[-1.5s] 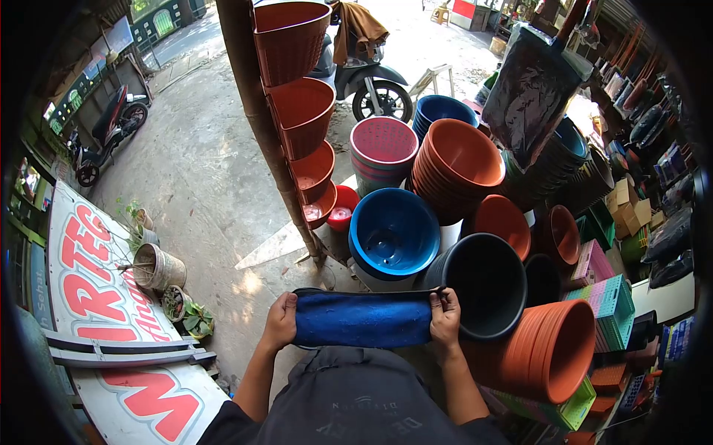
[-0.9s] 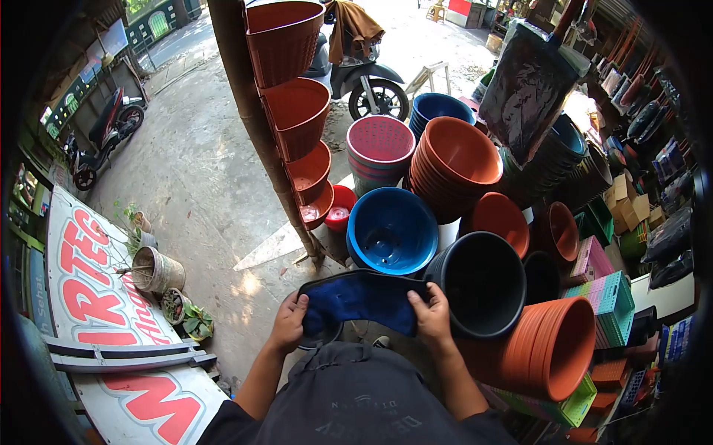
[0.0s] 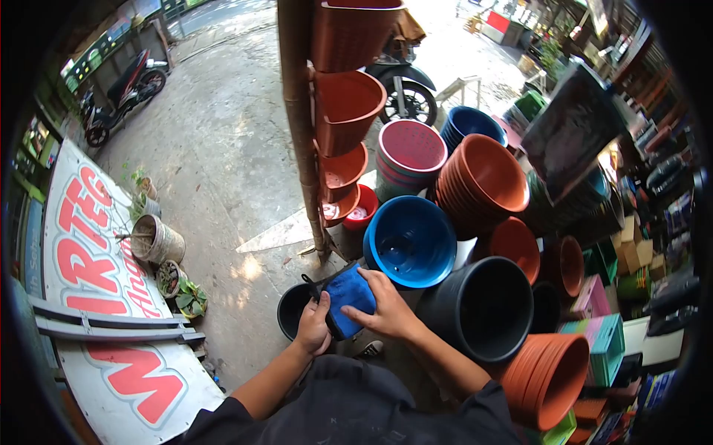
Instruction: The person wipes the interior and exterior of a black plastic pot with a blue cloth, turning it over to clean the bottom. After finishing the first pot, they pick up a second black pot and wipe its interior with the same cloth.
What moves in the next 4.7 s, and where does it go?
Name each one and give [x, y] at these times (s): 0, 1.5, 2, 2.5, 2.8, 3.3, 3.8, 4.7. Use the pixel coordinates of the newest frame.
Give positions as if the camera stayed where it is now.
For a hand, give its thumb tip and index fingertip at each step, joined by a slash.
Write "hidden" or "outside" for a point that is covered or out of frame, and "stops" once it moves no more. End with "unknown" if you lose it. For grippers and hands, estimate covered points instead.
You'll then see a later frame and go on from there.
blue cloth: [348, 298] [339, 314] [338, 315] [351, 331] [370, 346] hidden hidden hidden
black plastic pot: [301, 311] [307, 313] [308, 314] [311, 327] [332, 356] [405, 393] [397, 387] [402, 402]
left hand: [324, 291]/[341, 287] [284, 322]/[277, 323] [285, 323]/[277, 321] [287, 343]/[282, 328] [302, 377]/[293, 353] [352, 409]/[349, 394] [346, 408]/[334, 394] [350, 415]/[345, 405]
right hand: [346, 312]/[360, 270] [342, 308]/[352, 309] [340, 313]/[355, 309] [356, 333]/[362, 325] [365, 356]/[375, 341] [340, 364]/[342, 344] [379, 364]/[378, 356] [355, 362]/[344, 353]

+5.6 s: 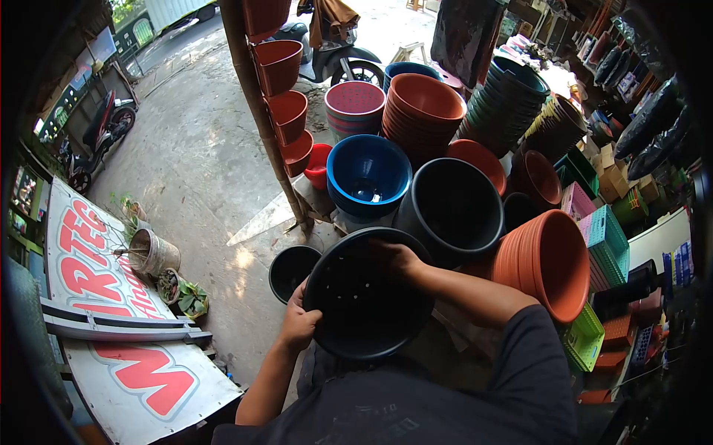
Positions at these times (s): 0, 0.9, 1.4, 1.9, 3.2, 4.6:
blue cloth: hidden [393, 248] [400, 298] [402, 283] [349, 284] [397, 295]
black plastic pot: [369, 294] [386, 289] [359, 274] [338, 261] [367, 291] [362, 280]
left hand: [318, 317]/[319, 277] [335, 299]/[343, 286] [314, 296]/[314, 271] [288, 288]/[285, 262] [343, 320]/[346, 293] [364, 342]/[356, 314]
right hand: [387, 274]/[373, 259] [403, 229]/[375, 232] [404, 327]/[386, 302] [411, 314]/[392, 291] [350, 252]/[343, 258] [385, 312]/[370, 304]

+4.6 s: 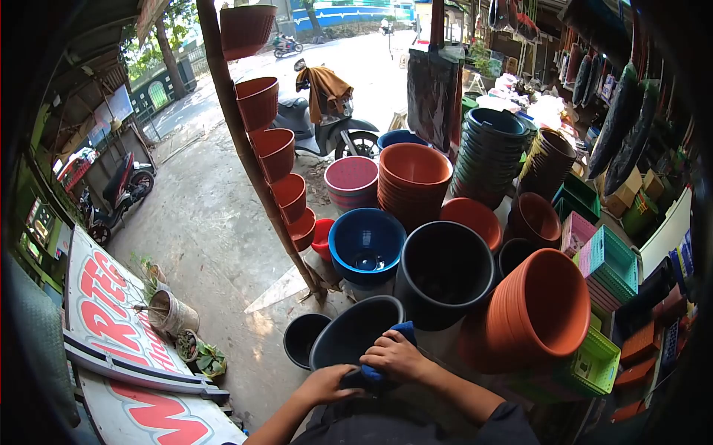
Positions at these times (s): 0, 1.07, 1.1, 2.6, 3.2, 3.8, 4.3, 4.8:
blue cloth: [388, 350] [388, 297] [391, 295] [421, 293] [369, 303] [423, 314] [412, 318] [398, 312]
black plastic pot: [356, 339] [360, 347] [359, 345] [355, 333] [350, 319] [351, 322] [358, 321] [341, 303]
left hand: [360, 392]/[353, 369] [299, 355]/[310, 363] [294, 353]/[307, 361] [294, 338]/[312, 333] [327, 334]/[331, 326] [317, 337]/[324, 329] [334, 340]/[333, 332] [350, 356]/[350, 352]
right hand: [377, 365]/[363, 359] [382, 294]/[372, 299] [386, 293]/[374, 299] [421, 287]/[399, 292] [361, 332]/[359, 292] [422, 314]/[409, 306] [416, 315]/[404, 315] [387, 309]/[390, 306]

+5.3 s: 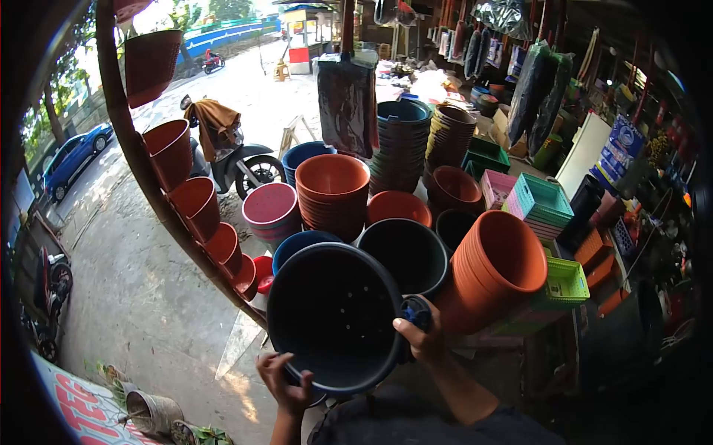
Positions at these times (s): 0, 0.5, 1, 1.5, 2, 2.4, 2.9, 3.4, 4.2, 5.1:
blue cloth: [414, 315] [464, 286] [472, 258] [450, 274] [443, 272] [442, 274] [401, 271] [313, 335] [321, 363] [317, 360]
black plastic pot: [335, 319] [384, 265] [408, 244] [400, 264] [400, 264] [400, 264] [405, 259] stops
left hand: [318, 371]/[294, 354] [321, 280]/[317, 265] [363, 231]/[359, 222] [364, 256]/[360, 246] [364, 254]/[357, 235] [365, 254]/[357, 235] [364, 254]/[354, 244] [306, 371]/[303, 366] [295, 407]/[287, 407] [291, 402]/[285, 405]
right hand: [398, 323]/[400, 310] [449, 287]/[454, 270] [462, 255]/[471, 242] [441, 276]/[456, 258] [438, 278]/[455, 259] [438, 279]/[455, 261] [402, 279]/[404, 254] [322, 341]/[312, 334] [319, 361]/[319, 358] [313, 355]/[314, 355]

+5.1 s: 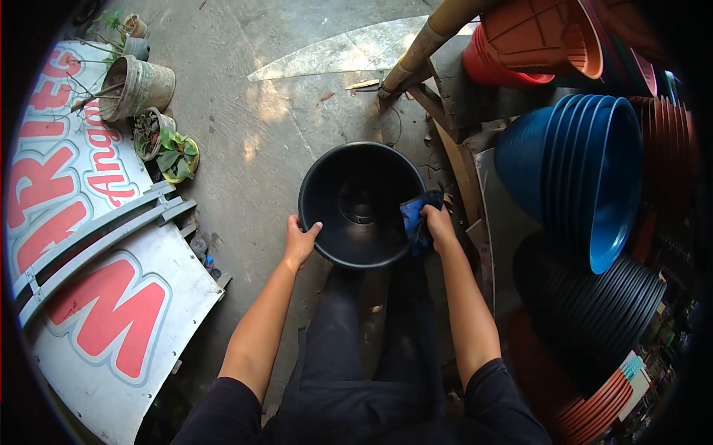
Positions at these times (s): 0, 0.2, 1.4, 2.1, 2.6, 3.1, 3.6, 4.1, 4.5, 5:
blue cloth: [418, 219] [428, 244] hidden hidden hidden hidden hidden hidden hidden [445, 433]
black plastic pot: [362, 206] [365, 208] [536, 425] [550, 412] [519, 429] [531, 420] [546, 407] [494, 424] [519, 396] [544, 396]
right hand: [424, 211]/[422, 206] [439, 236]/[435, 231] [378, 321]/[416, 272] [475, 320]/[482, 302] [568, 391]/[596, 336] [622, 433]/[602, 443] outside/[373, 399] [527, 360]/[551, 303] unknown

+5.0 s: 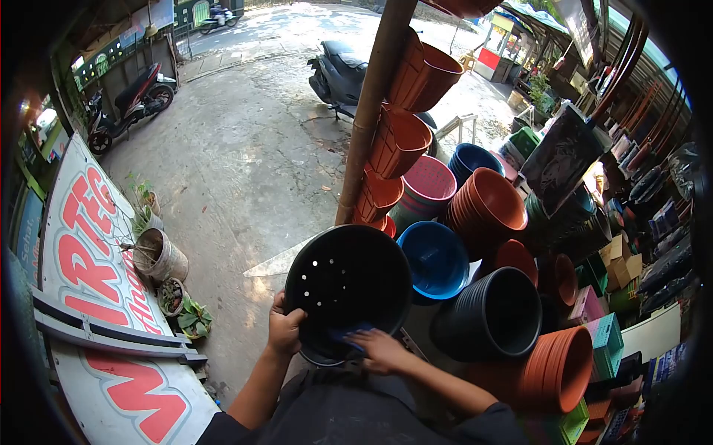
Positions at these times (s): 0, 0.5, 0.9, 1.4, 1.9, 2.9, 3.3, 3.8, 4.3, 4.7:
blue cloth: [352, 336] [375, 314] [312, 336] [342, 335] [359, 328] [390, 289] [419, 272] [313, 334] [316, 343] [318, 348]
black plastic pot: [348, 293] [339, 291] [335, 276] [318, 272] [313, 275] [327, 303] [324, 292] [339, 288] [358, 327] [319, 278]
left hand: [308, 306]/[303, 294] [299, 314]/[290, 300] [302, 310]/[291, 296] [303, 320]/[266, 298] [282, 316]/[250, 285] [299, 354]/[314, 353] [300, 315]/[304, 314] [284, 306]/[305, 323] [302, 338]/[311, 357] [265, 284]/[292, 274]
right hand: [360, 352]/[351, 334] [377, 349]/[373, 305] [326, 339]/[315, 314] [338, 340]/[329, 329] [349, 343]/[339, 332] [397, 301]/[387, 290] [440, 268]/[421, 258] [333, 348]/[304, 316] [354, 261]/[353, 275] [316, 368]/[307, 337]

